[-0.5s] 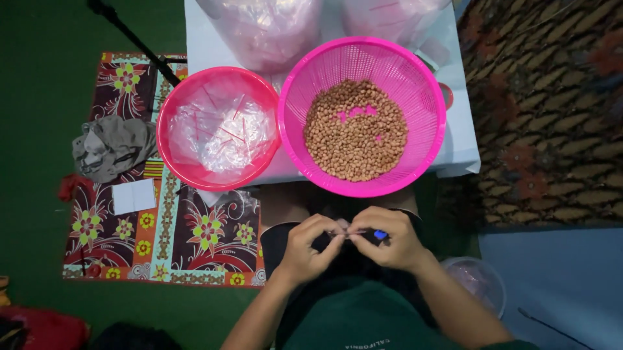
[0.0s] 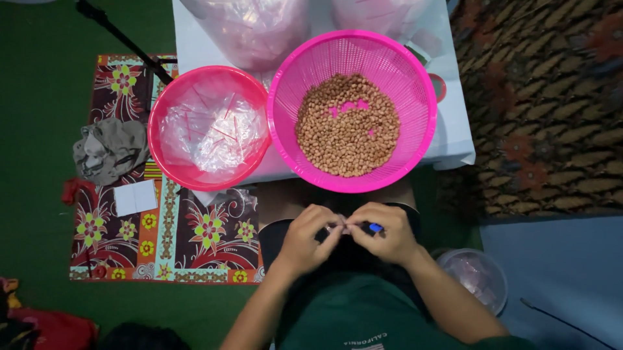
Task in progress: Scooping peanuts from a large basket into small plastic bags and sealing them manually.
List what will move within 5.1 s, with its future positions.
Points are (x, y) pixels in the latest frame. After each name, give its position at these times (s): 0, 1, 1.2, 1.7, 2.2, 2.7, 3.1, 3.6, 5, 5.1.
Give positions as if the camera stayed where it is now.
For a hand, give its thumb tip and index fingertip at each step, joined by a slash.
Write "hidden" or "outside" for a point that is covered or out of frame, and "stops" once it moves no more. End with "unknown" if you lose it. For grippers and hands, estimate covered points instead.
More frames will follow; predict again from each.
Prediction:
small plastic bag filled with peanuts: (343, 226) (246, 94) hidden hidden hidden hidden hidden hidden hidden hidden
blue plastic scoop: (376, 228) (397, 208) (386, 213) (371, 222) (396, 246) (398, 242) (400, 250) (374, 256) (383, 291) (376, 295)
empty small clear zip bag with red strip: hidden hidden hidden hidden hidden hidden (218, 142) (195, 127) (342, 284) (337, 291)
left hand: (342, 225)/(341, 226) (262, 90)/(260, 82) unknown
right hand: (349, 224)/(351, 228) (382, 219)/(382, 210) (376, 224)/(376, 212) (356, 234)/(360, 226) (358, 251)/(356, 238) (355, 251)/(353, 237) (356, 264)/(353, 248) (361, 271)/(356, 254) (354, 304)/(353, 296) (349, 308)/(349, 299)

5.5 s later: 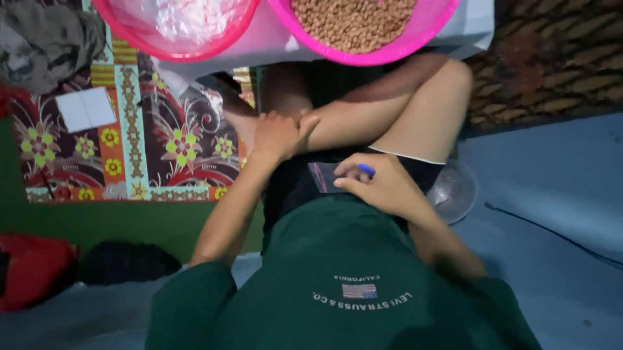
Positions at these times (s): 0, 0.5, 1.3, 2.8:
blue plastic scoop: (368, 170) (370, 151) (373, 145) (372, 118)
empty small clear zip bag with red strip: (325, 177) (313, 154) (313, 155) (331, 96)
left hand: (317, 120)/(297, 126) (302, 109)/(288, 117) (317, 163)/(313, 149) (320, 123)/(318, 109)
right hand: (340, 186)/(340, 177) (317, 152)/(320, 152) (316, 146)/(320, 143) (321, 120)/(325, 113)

